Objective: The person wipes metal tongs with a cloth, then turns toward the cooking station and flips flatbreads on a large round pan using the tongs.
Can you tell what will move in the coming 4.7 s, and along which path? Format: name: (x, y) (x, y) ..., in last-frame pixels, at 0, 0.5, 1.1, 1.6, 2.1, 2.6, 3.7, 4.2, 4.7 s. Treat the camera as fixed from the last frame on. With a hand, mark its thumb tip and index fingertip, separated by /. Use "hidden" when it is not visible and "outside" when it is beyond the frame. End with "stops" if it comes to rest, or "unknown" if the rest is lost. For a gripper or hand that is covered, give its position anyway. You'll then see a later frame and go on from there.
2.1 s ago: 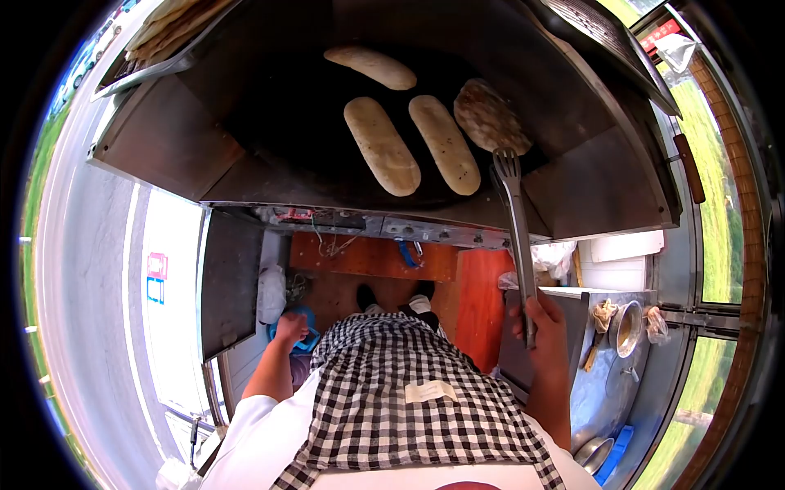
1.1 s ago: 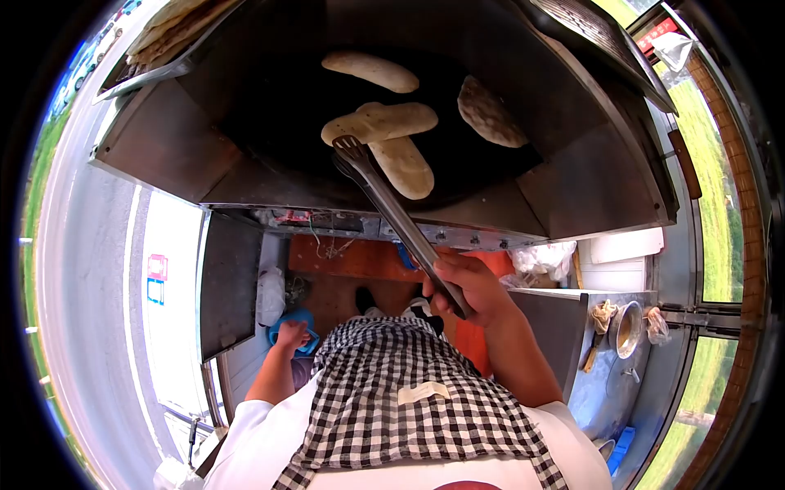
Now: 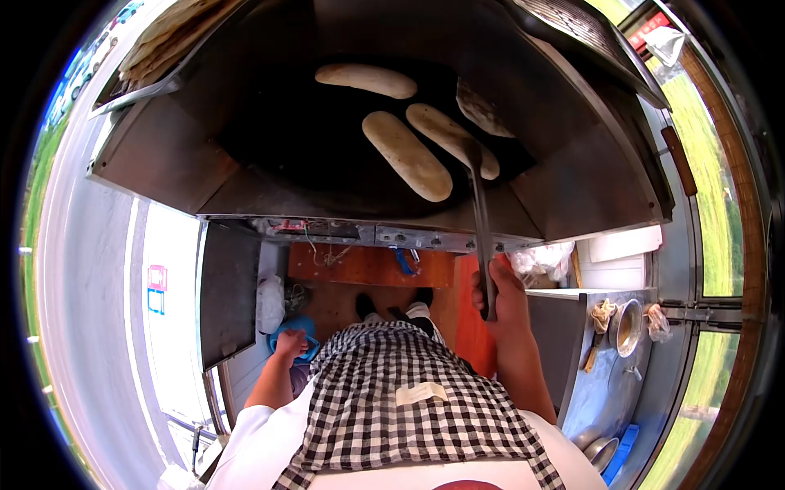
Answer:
metal tongs: (481, 227) (493, 243) (373, 165) (355, 142) (410, 241) (428, 238) (410, 228) (441, 246) (474, 212)
pale speckled oblong flatbread: (453, 138) (451, 128) (438, 116) stops
pale oblong flatbread with golden tip: (367, 80) (367, 80) (367, 80) (369, 79) (347, 138) (362, 143) (390, 137) (402, 140) (416, 137)
left hand: (303, 331)/(303, 338) (297, 315)/(298, 321) (297, 335)/(300, 343) (302, 353)/(304, 360) (299, 340)/(302, 347) (300, 319)/(302, 327) (299, 332)/(300, 341) stops
right hand: (498, 262)/(483, 269) (503, 292)/(487, 303) (397, 193)/(384, 204) (369, 158)/(362, 169) (450, 276)/(444, 286) (460, 282)/(450, 302) (433, 271)/(421, 277) (464, 297)/(451, 306) (488, 252)/(475, 264)

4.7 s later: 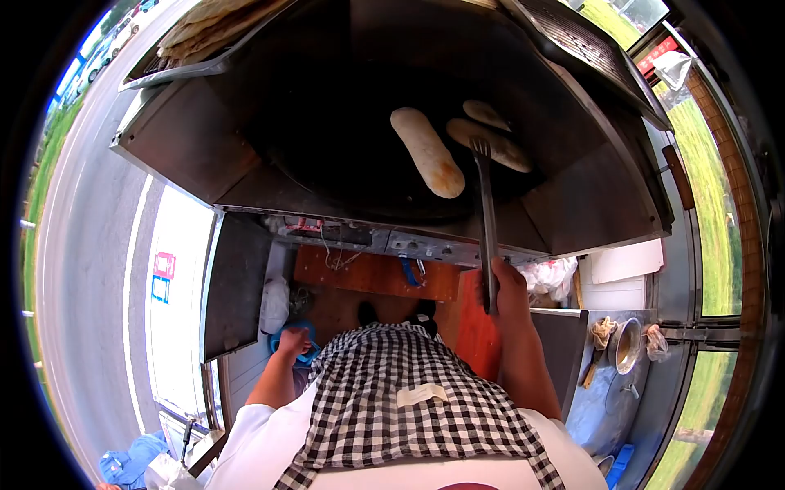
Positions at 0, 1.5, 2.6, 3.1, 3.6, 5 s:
metal tongs: (487, 220) (533, 246) (513, 246) (506, 237) (481, 234) (495, 219)
pale oblong flatbread with golden tip: (428, 152) (428, 152) (450, 149) (475, 136) stops
left hand: (306, 328)/(306, 336) (343, 335)/(344, 343) (329, 338)/(330, 344) (324, 332)/(325, 340) (324, 352)/(325, 359) (330, 344)/(331, 353)
right hand: (498, 259)/(485, 271) (559, 282)/(548, 293) (543, 288)/(531, 299) (529, 295)/(511, 293) (501, 279)/(487, 277) (511, 265)/(504, 274)

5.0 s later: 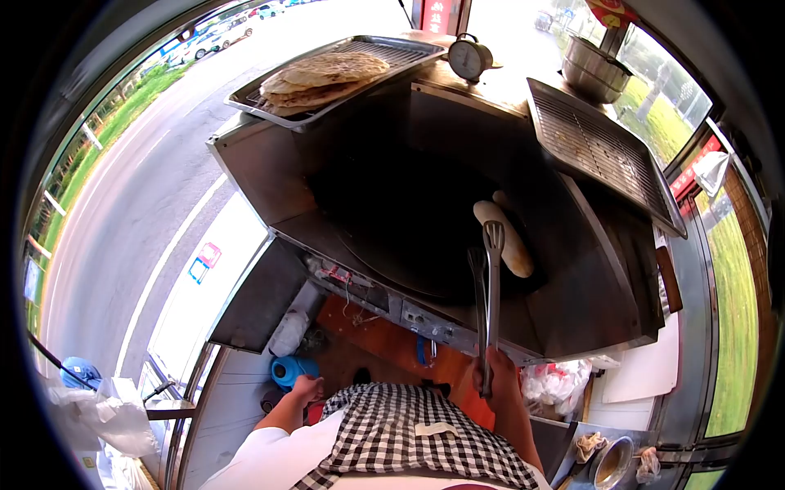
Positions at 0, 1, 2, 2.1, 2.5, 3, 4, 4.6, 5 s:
metal tongs: (486, 306) (487, 302) (482, 302) (479, 303) (468, 299) (446, 263) (428, 234) (418, 214) (457, 306)
oblong flatbread with brown spots: hidden hidden (396, 156) (396, 156) (396, 156) (396, 156) (396, 156) (387, 164) (428, 215)
left hand: (322, 378)/(320, 386) (333, 370)/(327, 377) (331, 375)/(328, 384) (330, 377)/(327, 385) (329, 380)/(327, 386) (321, 383)/(321, 389) (314, 398)/(315, 404) (308, 403)/(309, 407) (310, 390)/(310, 395)
right hand: (490, 350)/(482, 356) (487, 356)/(482, 358) (482, 356)/(478, 360) (482, 355)/(477, 361) (473, 349)/(468, 359) (458, 289)/(447, 299) (435, 243)/(431, 252) (424, 219)/(419, 227) (472, 341)/(464, 343)

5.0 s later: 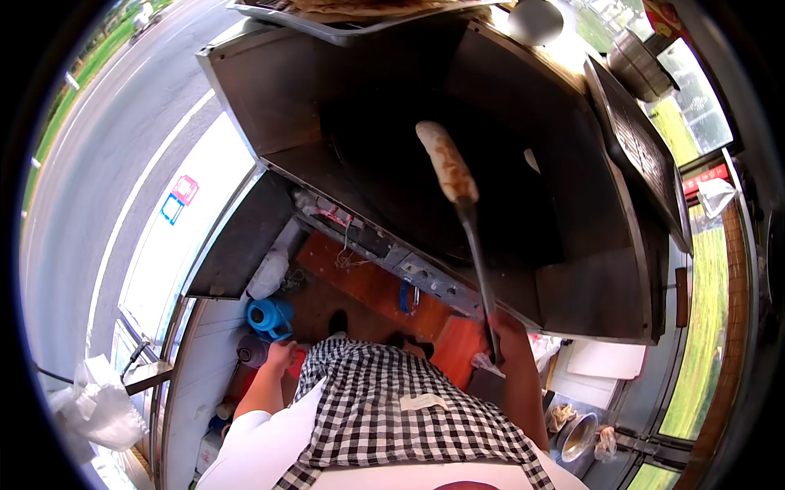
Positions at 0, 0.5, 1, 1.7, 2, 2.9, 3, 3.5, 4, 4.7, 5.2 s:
metal tongs: (480, 272) (460, 269) (454, 261) (451, 269) (454, 262) (422, 235) (418, 228) (409, 232) (424, 261) (446, 279) (459, 294)
oblong flatbread with brown spots: (446, 163) (445, 175) (447, 181) (450, 191) (454, 193) (424, 168) (421, 163) (417, 160) (428, 166) (446, 180) (450, 196)
left hand: (295, 343)/(295, 348) (305, 323)/(303, 329) (296, 336)/(295, 341) (299, 323)/(298, 330) (294, 329)/(292, 334) (285, 324)/(283, 332) (285, 323)/(283, 332) (286, 323)/(285, 332) (300, 321)/(297, 330) (302, 325)/(302, 333) (304, 333)/(303, 338)
right hand: (492, 313)/(482, 312) (468, 313)/(457, 313) (459, 301)/(447, 302) (453, 312)/(443, 310) (453, 304)/(442, 302) (418, 269)/(408, 269) (414, 262)/(405, 264) (409, 272)/(401, 277) (439, 309)/(425, 312) (467, 322)/(447, 324) (485, 342)/(463, 342)

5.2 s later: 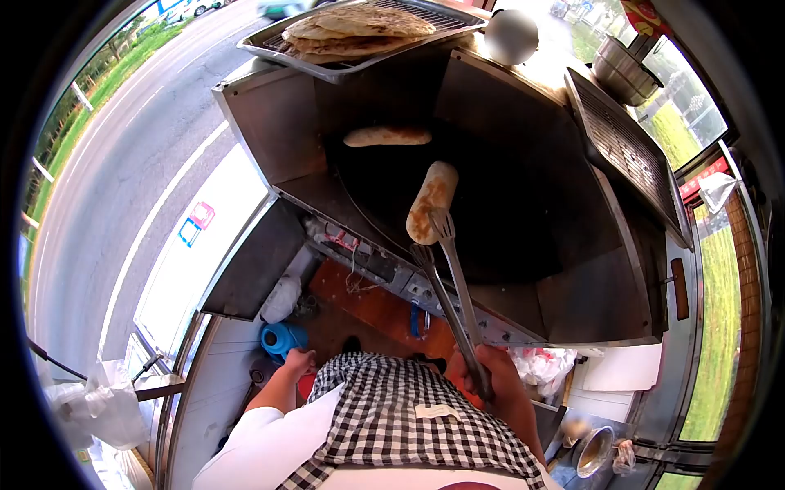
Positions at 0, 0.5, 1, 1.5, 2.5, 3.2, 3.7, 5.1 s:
metal tongs: (454, 304) (459, 265) (456, 199) (454, 195) (423, 265) (424, 263) (458, 283) (438, 209)
oblong flatbread with brown patch: (388, 136) (388, 136) (388, 136) (382, 145) (395, 194) (397, 191) (408, 209) (408, 209)
left hand: (314, 352)/(314, 357) (314, 356)/(313, 362) (301, 360)/(302, 366) (299, 358)/(300, 364) (296, 349)/(294, 356) (293, 336)/(292, 344) (296, 341)/(294, 349) (301, 362)/(302, 368)
right hand: (481, 349)/(460, 350) (482, 311)/(463, 315) (467, 210)/(460, 226) (465, 211)/(457, 221) (426, 295)/(414, 298) (425, 296)/(415, 296) (453, 329)/(444, 323) (449, 225)/(442, 237)

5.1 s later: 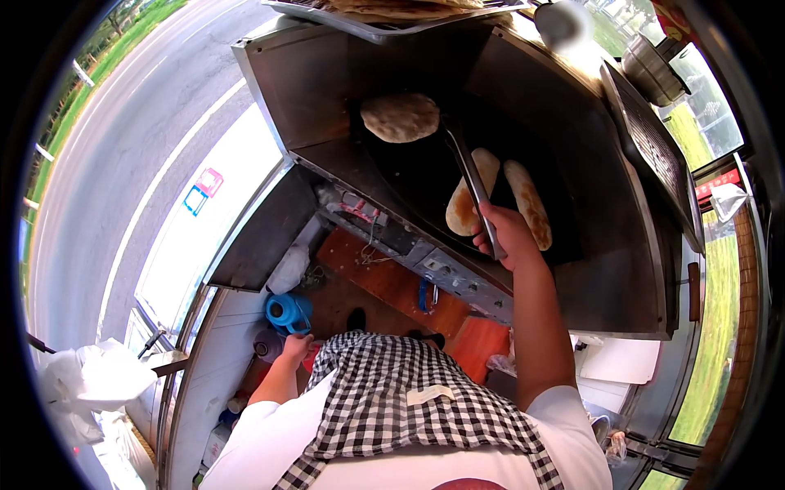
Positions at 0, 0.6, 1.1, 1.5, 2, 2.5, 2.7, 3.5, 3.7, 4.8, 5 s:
metal tongs: (473, 186) (484, 220) (449, 239) (444, 251) (444, 253) (450, 258) (453, 257) (491, 302) (500, 292) (484, 232) (480, 205)
round flatbread: (400, 118) (427, 131) (437, 145) (443, 163) (453, 172) (466, 180) (469, 183) (482, 201) stops
left hand: (312, 336)/(312, 342) (306, 329)/(307, 335) (308, 312)/(308, 320) (307, 326)/(304, 333) (306, 319)/(304, 325) (305, 315)/(303, 322) (305, 318)/(303, 324) (312, 317)/(310, 325) (314, 318)/(311, 325) (313, 325)/(313, 331) (311, 329)/(311, 336)
right hand: (484, 203)/(475, 215) (489, 251)/(479, 254) (456, 270)/(445, 273) (450, 283)/(438, 285) (445, 290)/(435, 291) (448, 291)/(438, 290) (451, 294)/(441, 294) (489, 345)/(478, 349) (498, 340)/(485, 344) (492, 273)/(477, 275) (490, 229)/(477, 237)

